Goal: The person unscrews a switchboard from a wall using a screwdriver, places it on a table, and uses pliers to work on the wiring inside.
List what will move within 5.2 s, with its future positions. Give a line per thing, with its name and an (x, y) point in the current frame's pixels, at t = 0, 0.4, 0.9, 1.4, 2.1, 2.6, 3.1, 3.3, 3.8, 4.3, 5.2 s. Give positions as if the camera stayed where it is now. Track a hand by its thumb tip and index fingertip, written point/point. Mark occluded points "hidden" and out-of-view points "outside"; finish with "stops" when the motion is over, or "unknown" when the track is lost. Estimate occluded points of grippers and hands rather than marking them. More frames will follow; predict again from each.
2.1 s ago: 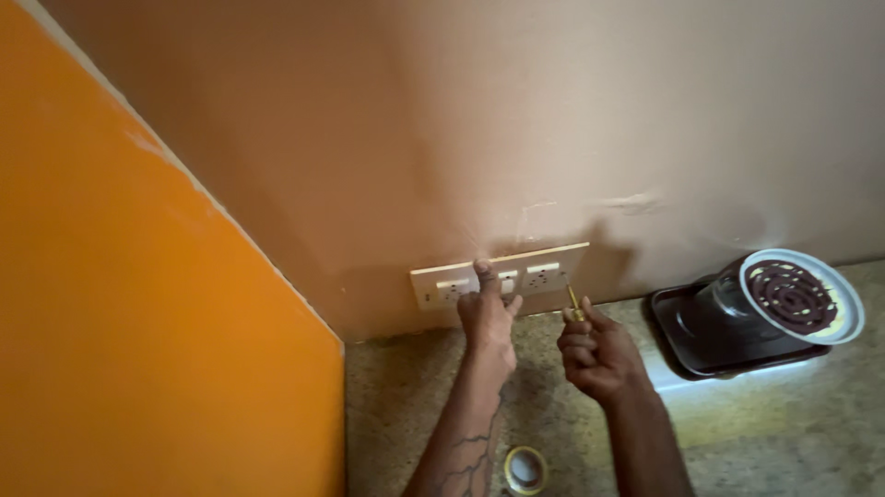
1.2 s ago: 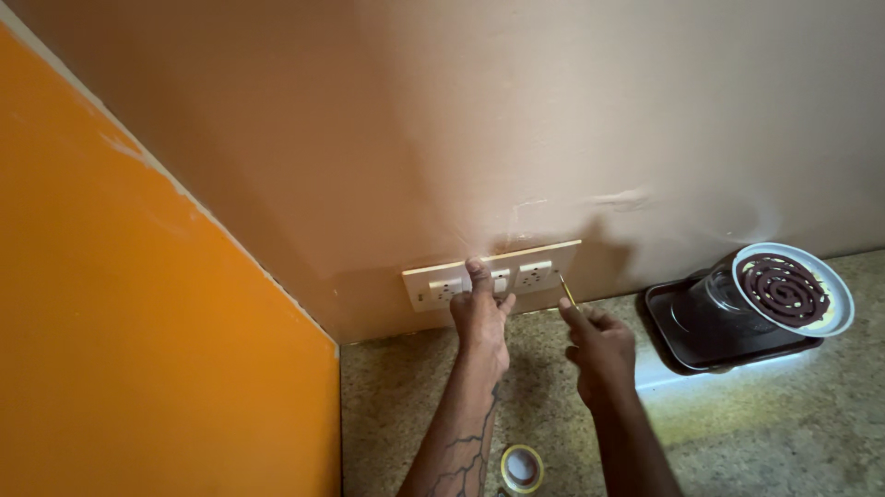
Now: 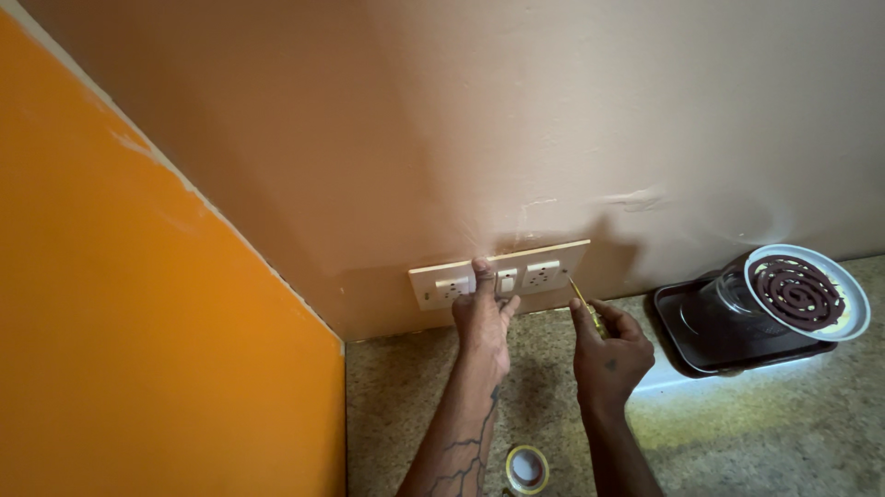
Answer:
yellow screwdriver: (589, 309) (591, 309) (587, 312) (483, 342) (459, 335) (458, 334) (447, 327) (443, 339) (436, 329) (435, 319) (452, 315)
left hand: (480, 262)/(494, 281) (497, 269)/(513, 298) (559, 287)/(570, 291) (449, 303)/(461, 301) (448, 303)/(446, 291) (449, 302)/(452, 293) (449, 299)/(458, 306) (448, 300)/(453, 308) (448, 295)/(450, 303) (451, 289)/(446, 301) (459, 292)/(463, 298)
right hand: (579, 302)/(594, 303) (576, 299)/(597, 299) (575, 302)/(592, 303) (475, 341)/(482, 331) (447, 330)/(462, 330) (447, 334)/(461, 336) (454, 325)/(441, 339) (455, 324)/(445, 345) (452, 321)/(438, 338) (441, 321)/(434, 330) (460, 311)/(438, 334)

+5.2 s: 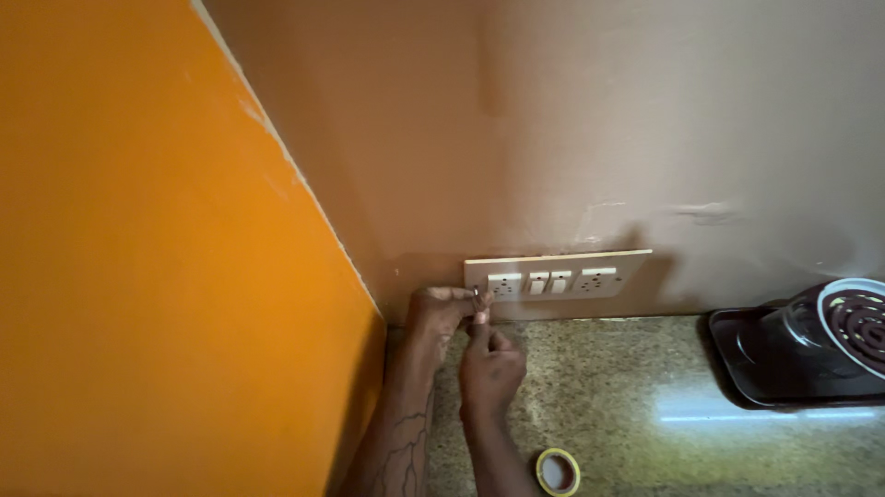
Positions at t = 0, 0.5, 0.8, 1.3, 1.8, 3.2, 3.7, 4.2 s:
yellow screwdriver: (478, 318) (477, 325) (481, 329) (476, 324) (477, 331) stops

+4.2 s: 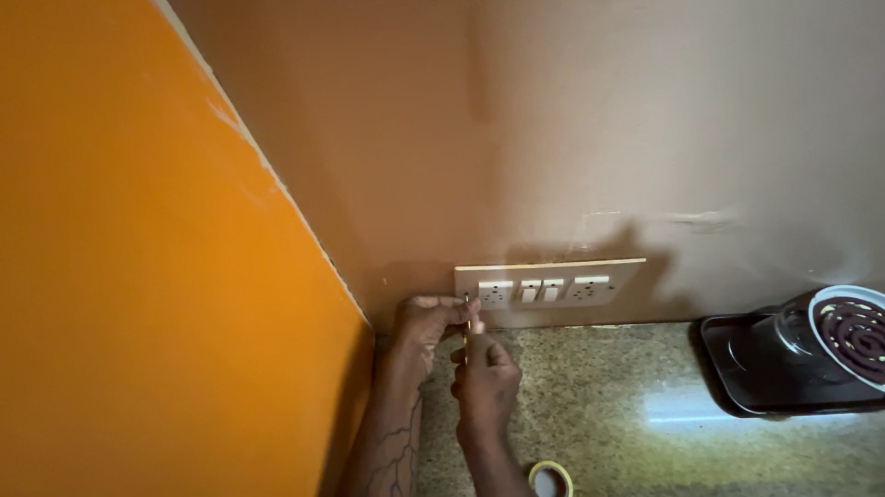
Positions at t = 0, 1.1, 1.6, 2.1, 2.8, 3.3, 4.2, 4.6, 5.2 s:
yellow screwdriver: (467, 335) (589, 319) (597, 316) (599, 317) (602, 316) (600, 309) (599, 313) (599, 318) (599, 326)
left hand: (476, 303)/(476, 311) (450, 287)/(431, 293) (443, 285)/(426, 291) (446, 282)/(427, 290) (443, 281)/(427, 289) (469, 277)/(466, 260) (489, 273)/(493, 255) (486, 266)/(491, 262) (491, 262)/(494, 258)
right hand: (480, 330)/(460, 342) (585, 324)/(584, 324) (586, 314)/(602, 307) (587, 313)/(606, 305) (591, 317)/(608, 304) (588, 315)/(601, 303) (588, 310)/(604, 300) (588, 312)/(607, 308) (589, 319)/(604, 316)

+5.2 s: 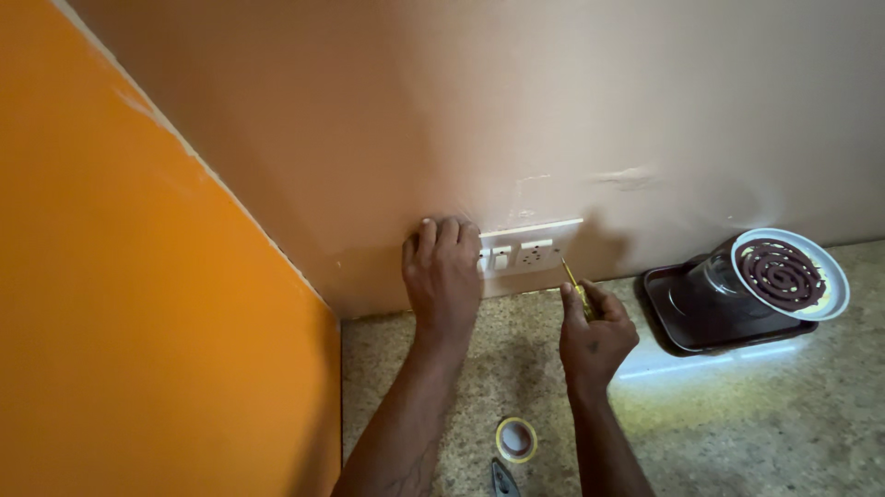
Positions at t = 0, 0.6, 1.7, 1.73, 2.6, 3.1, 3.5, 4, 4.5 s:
yellow screwdriver: (579, 291) (578, 288) (569, 272) (569, 269) (530, 299) (437, 292) (422, 301) (426, 284) (431, 284)
left hand: (461, 235)/(464, 231) (459, 232)/(463, 226) (459, 236)/(465, 227) (460, 235)/(465, 224) (528, 482)/(506, 450) (514, 465)/(503, 436) (469, 392)/(466, 379) (413, 327)/(417, 322) (419, 300)/(422, 311)
right hand: (568, 285)/(585, 281) (568, 285)/(587, 281) (573, 266)/(562, 278) (571, 266)/(560, 278) (510, 296)/(507, 306) (422, 289)/(427, 278) (412, 297)/(420, 283) (426, 282)/(427, 279) (441, 275)/(428, 284)

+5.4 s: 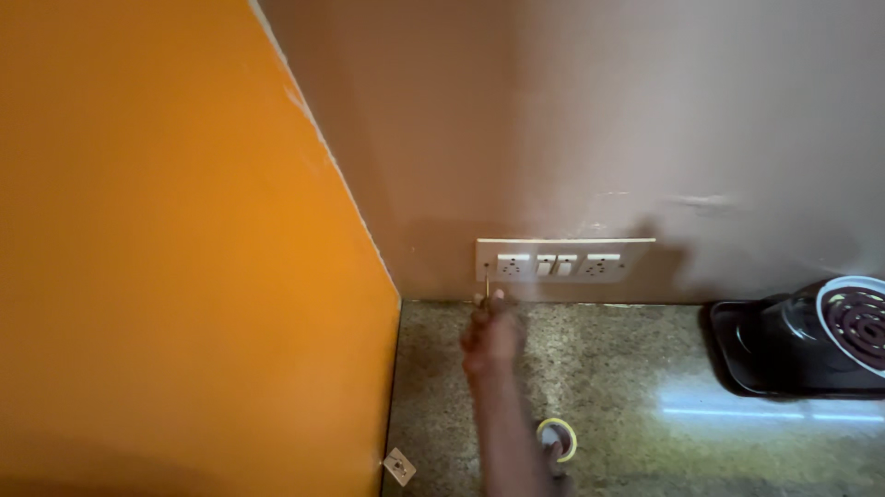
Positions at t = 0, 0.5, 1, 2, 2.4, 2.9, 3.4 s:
yellow screwdriver: (487, 298) (485, 295) (487, 299) (471, 307) (479, 300) (531, 392) hidden
yellow tape roll: (556, 440) (556, 440) (556, 440) (556, 440) (556, 440) (543, 476) outside
left hand: (466, 306)/(467, 315) (464, 310)/(465, 331) (485, 319)/(476, 325) (449, 317)/(456, 311) (459, 307)/(467, 312) (536, 434)/(531, 424) (529, 493)/(518, 483)
right hand: (502, 288)/(496, 296) (495, 288)/(480, 295) (500, 293)/(486, 300) (482, 299)/(470, 302) (490, 290)/(481, 304) (516, 375)/(515, 383) outside

